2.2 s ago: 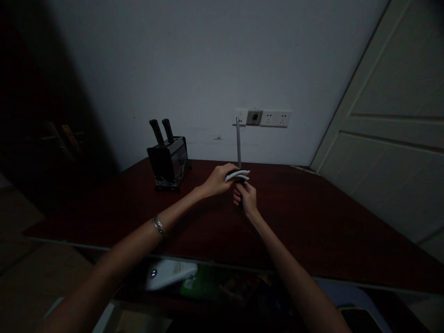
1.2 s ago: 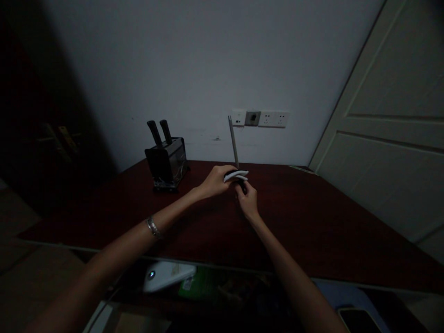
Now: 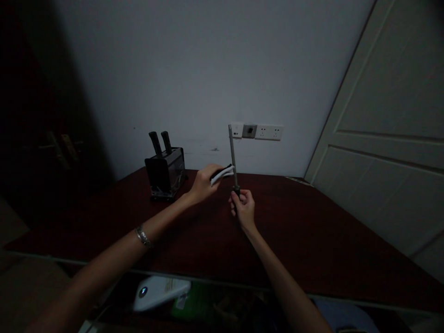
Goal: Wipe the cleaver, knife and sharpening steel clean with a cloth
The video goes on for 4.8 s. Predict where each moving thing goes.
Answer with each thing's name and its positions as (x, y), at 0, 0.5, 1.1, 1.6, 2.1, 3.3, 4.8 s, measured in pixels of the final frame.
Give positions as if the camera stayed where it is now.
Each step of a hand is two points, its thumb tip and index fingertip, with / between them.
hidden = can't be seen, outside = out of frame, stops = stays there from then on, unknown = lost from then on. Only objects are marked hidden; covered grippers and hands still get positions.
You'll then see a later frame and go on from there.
folded black and white cloth: (221, 173) (235, 182) (237, 181) (237, 180) (235, 186) stops
left hand: (223, 177)/(226, 171) (235, 189)/(241, 183) (232, 187)/(242, 182) (234, 186)/(242, 181) (234, 190)/(242, 185) (236, 188)/(241, 182) (234, 189)/(237, 183)
right hand: (233, 193)/(238, 194) (236, 194)/(236, 192) (238, 195)/(237, 192) (241, 193)/(236, 194) (242, 193)/(237, 197) (242, 191)/(239, 201) (234, 194)/(230, 190)

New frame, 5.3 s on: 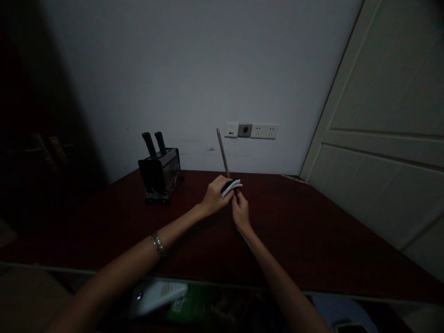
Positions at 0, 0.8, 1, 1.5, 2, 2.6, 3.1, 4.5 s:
folded black and white cloth: (231, 187) (235, 191) (233, 189) (219, 185) (225, 189) (223, 183) (223, 180) (229, 188)
left hand: (232, 190)/(235, 183) (238, 195)/(240, 188) (235, 192)/(237, 186) (221, 186)/(224, 184) (227, 193)/(230, 185) (225, 188)/(228, 181) (225, 182)/(228, 180) (230, 193)/(232, 185)
right hand: (232, 194)/(228, 190) (233, 195)/(233, 201) (235, 194)/(234, 199) (235, 195)/(229, 200) (229, 196)/(233, 197) stops

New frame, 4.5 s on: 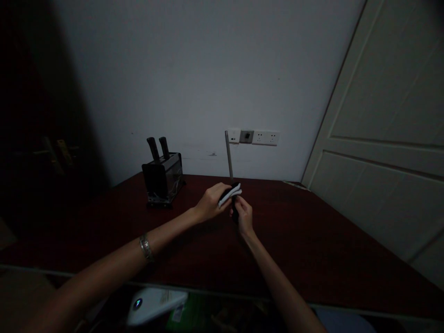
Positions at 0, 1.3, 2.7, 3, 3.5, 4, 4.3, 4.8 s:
folded black and white cloth: (230, 193) (233, 193) (225, 189) (223, 191) (225, 192) (239, 194) (236, 194) (227, 183)
left hand: (230, 198)/(233, 191) (232, 197)/(236, 190) (228, 192)/(230, 188) (227, 193)/(229, 190) (227, 197)/(231, 191) (237, 200)/(241, 193) (235, 197)/(239, 191) (228, 185)/(229, 183)

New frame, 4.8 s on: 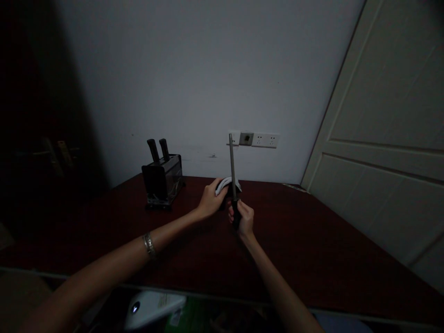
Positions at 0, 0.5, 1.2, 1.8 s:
folded black and white cloth: (226, 185) (226, 190) (220, 217) (216, 223)
left hand: (227, 187)/(229, 185) (229, 191)/(229, 189) (223, 222)/(227, 214) (214, 198)/(214, 187)

